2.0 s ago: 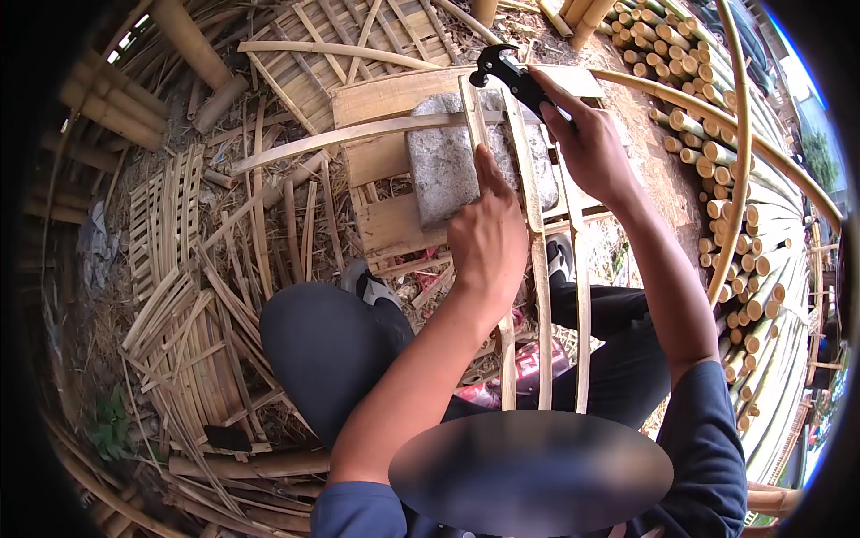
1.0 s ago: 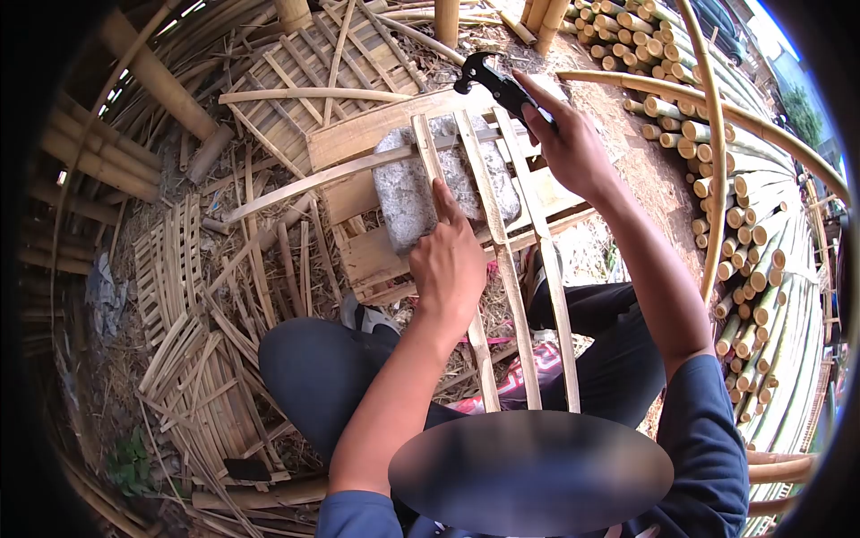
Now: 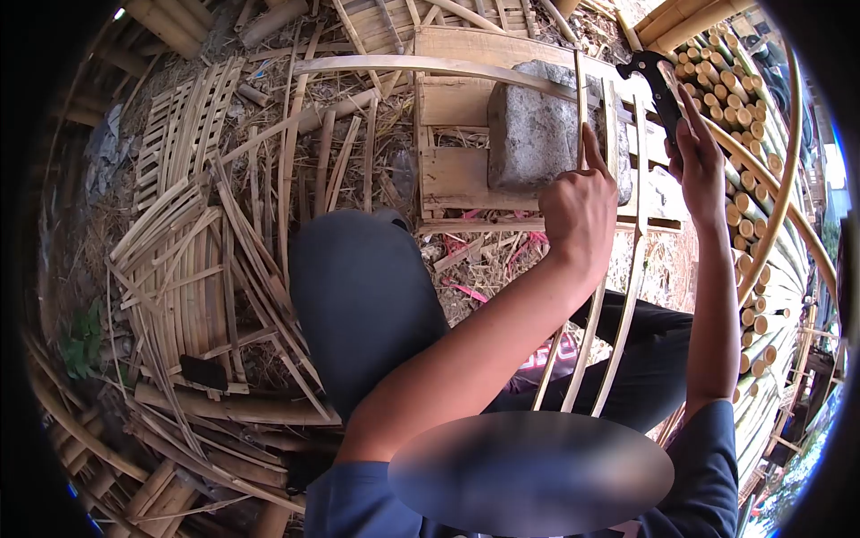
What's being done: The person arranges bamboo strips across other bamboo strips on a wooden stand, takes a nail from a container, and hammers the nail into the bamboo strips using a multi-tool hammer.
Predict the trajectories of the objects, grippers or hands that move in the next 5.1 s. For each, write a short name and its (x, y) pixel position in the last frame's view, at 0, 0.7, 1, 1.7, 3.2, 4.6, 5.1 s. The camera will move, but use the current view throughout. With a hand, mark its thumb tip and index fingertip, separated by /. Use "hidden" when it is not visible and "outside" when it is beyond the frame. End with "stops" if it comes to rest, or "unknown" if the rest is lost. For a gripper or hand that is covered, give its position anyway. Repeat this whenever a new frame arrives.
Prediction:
black multi-tool hammer: (662, 94) (661, 100) (660, 99) (668, 104) (750, 142) (743, 141) (748, 164)
left hand: (581, 182)/(576, 125) (578, 182)/(564, 126) (573, 179)/(566, 125) (575, 184)/(575, 122) (577, 187)/(574, 130) (574, 188)/(573, 129) (571, 198)/(580, 129)
right hand: (679, 122)/(677, 91) (679, 128)/(679, 97) (678, 128)/(677, 98) (682, 132)/(684, 99) (760, 168)/(761, 141) (752, 167)/(753, 140) (766, 176)/(767, 151)

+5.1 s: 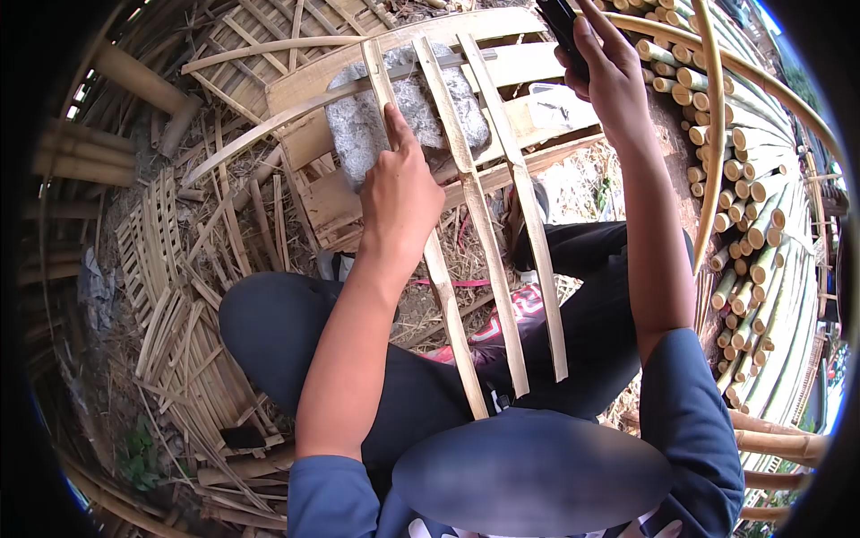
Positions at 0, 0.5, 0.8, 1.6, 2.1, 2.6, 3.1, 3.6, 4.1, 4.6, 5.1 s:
black multi-tool hammer: (562, 20) (548, 11) (529, 12) (437, 26) (387, 46) (372, 44) (382, 38) (374, 28) (374, 6) outside (405, 13)
right hand: (584, 16)/outside (573, 22)/outside (549, 29)/outside (464, 39)/(452, 11) (423, 58)/(392, 31) (416, 64)/(388, 26) (420, 56)/(395, 21) (410, 52)/(380, 3) (410, 40)/outside (419, 36)/outside (423, 40)/(408, 7)

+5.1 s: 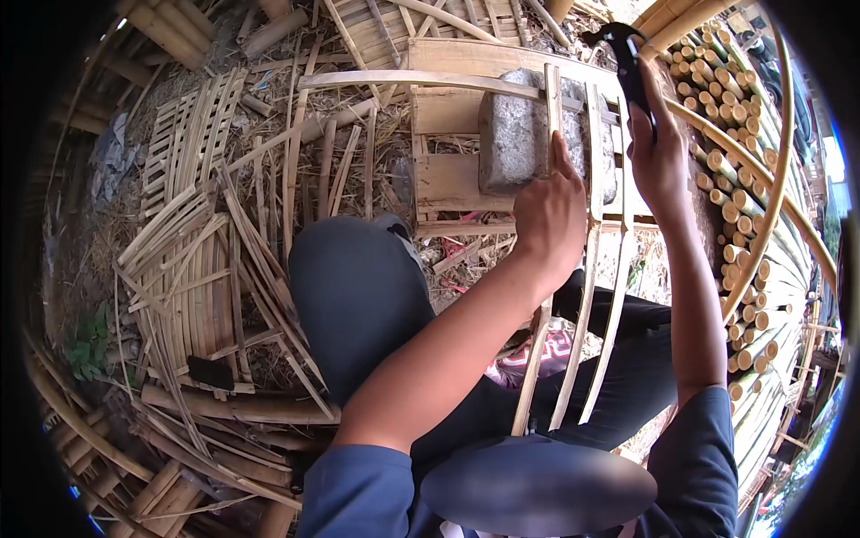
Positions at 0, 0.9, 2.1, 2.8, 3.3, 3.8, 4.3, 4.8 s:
black multi-tool hammer: (630, 74) (654, 54) (590, 107) (710, 195) (671, 152) (657, 178) (675, 195) (677, 194)
left hand: (550, 193)/(546, 137) (559, 204)/(543, 138) (555, 205)/(547, 149) (539, 134)/(510, 95) (457, 73)/(452, 66) (457, 71)/(412, 77) (478, 96)/(473, 89) (498, 94)/(492, 81)
right hand: (634, 105)/(632, 70) (641, 95)/(641, 62) (618, 124)/(619, 86) (712, 209)/(707, 200) (664, 157)/(656, 153) (655, 181)/(640, 171) (679, 203)/(671, 195) (683, 203)/(672, 199)

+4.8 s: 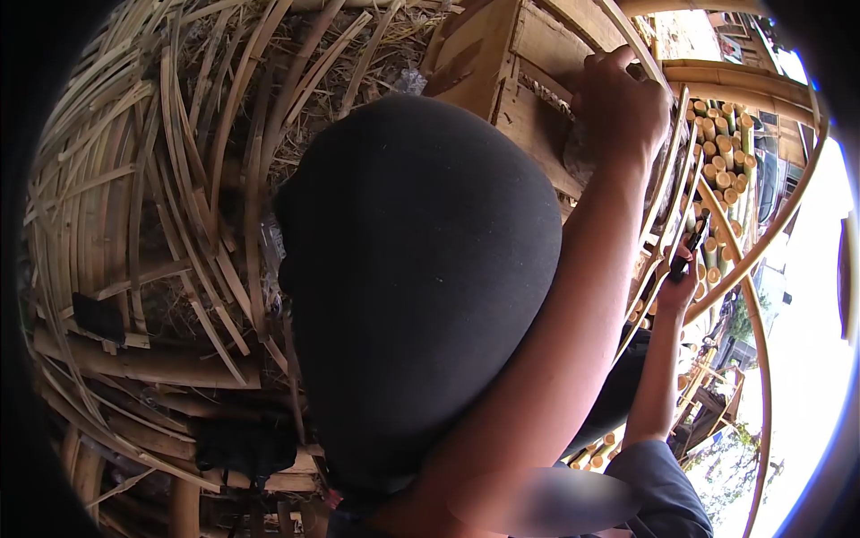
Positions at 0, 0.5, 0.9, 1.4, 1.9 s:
black multi-tool hammer: (691, 243) (698, 257) (703, 260) (728, 269) (735, 297)
left hand: (641, 80)/(632, 59) (648, 71)/(623, 63) (646, 74)/(620, 64) (646, 69)/(625, 61) (771, 499)/(771, 505)
right hand: (693, 254)/(684, 244) (700, 266)/(695, 264) (705, 270)/(701, 275) (728, 280)/(727, 275) (731, 306)/(733, 294)

